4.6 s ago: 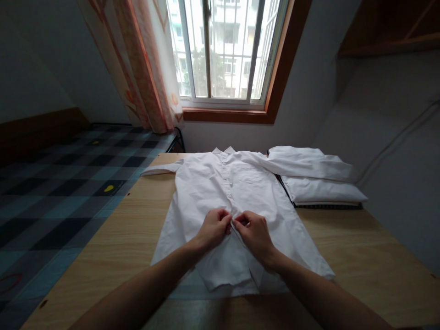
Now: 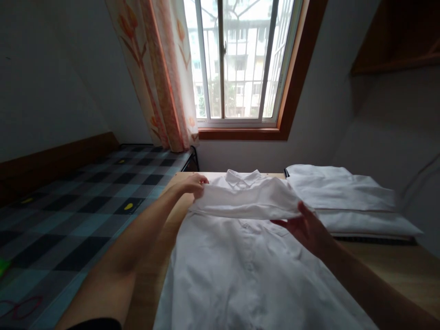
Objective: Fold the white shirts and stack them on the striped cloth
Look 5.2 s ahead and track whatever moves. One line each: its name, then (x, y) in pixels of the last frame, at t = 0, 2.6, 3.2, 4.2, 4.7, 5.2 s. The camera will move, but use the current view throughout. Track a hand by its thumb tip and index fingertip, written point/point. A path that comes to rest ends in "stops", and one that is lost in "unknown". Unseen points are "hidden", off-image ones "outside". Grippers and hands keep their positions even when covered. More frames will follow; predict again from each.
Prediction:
white long-sleeved collared shirt: (249, 257) (244, 258) (241, 245) (242, 241) (240, 238) (256, 239)
left hand: (199, 187)/(205, 187) (185, 189)/(179, 190) (189, 184)/(188, 184) (214, 189)/(212, 179) unknown
right hand: (294, 205)/(286, 205) (280, 318)/(261, 296) (268, 292)/(253, 253) (353, 196)/(376, 191) (376, 191)/(385, 191) (378, 127)/(379, 122)

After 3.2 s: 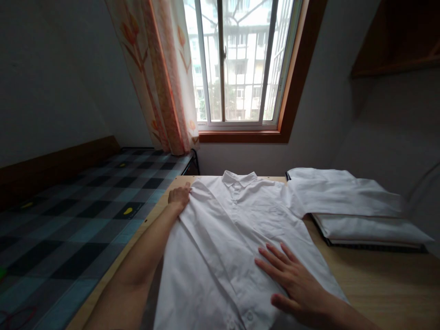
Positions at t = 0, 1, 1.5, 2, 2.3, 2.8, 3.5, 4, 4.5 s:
white long-sleeved collared shirt: (242, 252) (243, 248) (241, 243) (258, 246) (260, 251) (257, 251) (256, 248) (249, 241) (247, 243)
left hand: (189, 188)/(188, 188) (214, 193)/(212, 183) unknown
right hand: (271, 304)/(255, 261) (357, 201)/(380, 195) (380, 195)/(390, 194) (381, 130)/(382, 125) (290, 265)/(276, 251) (308, 206)/(303, 202) (297, 195)/(293, 189) (266, 193)/(273, 185) (269, 185)/(279, 180)

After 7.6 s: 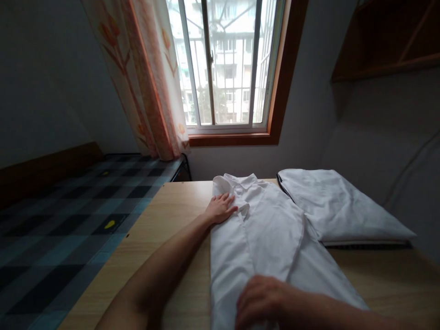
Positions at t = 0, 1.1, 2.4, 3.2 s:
white long-sleeved collared shirt: (258, 247) (251, 240) (256, 237) (261, 255)
left hand: (238, 206)/(235, 196) (230, 187)/(227, 180) (234, 188)/(232, 181) (216, 217)/(211, 216)
right hand: outside (233, 171)/(234, 173) (231, 284)/(224, 242) (228, 251)/(220, 241)

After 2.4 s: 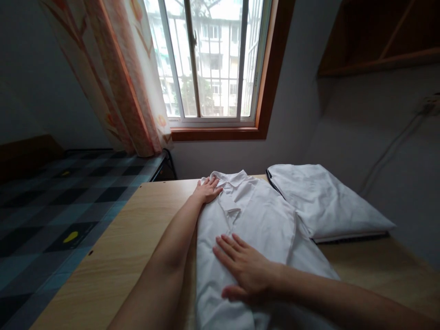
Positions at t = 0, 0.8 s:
white long-sleeved collared shirt: (247, 240) (254, 262)
left hand: (222, 188)/(220, 179) (202, 224)/(197, 222)
right hand: (221, 302)/(213, 251) (218, 264)/(207, 252)

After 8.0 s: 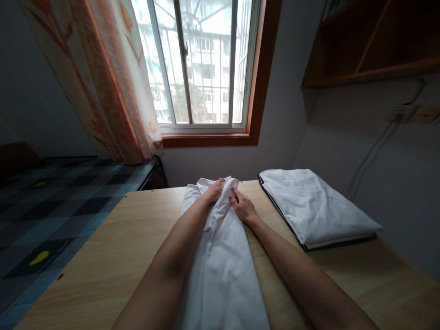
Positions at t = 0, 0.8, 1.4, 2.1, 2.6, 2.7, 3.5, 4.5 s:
white long-sleeved collared shirt: (223, 249) (223, 253) (217, 253) (217, 254) (215, 258) (217, 260) (211, 270) (211, 289)
left hand: (228, 192)/(226, 181) (219, 178)/(218, 173) (217, 174)/(215, 176) (225, 193)/(226, 189) (226, 244)/(229, 218) (221, 289)/(229, 244) outside unknown
right hand: (230, 196)/(231, 189) (225, 201)/(230, 187) (212, 204)/(218, 190) (219, 201)/(218, 193) (227, 191)/(230, 182) (215, 204)/(217, 191) (226, 299)/(209, 269) unknown

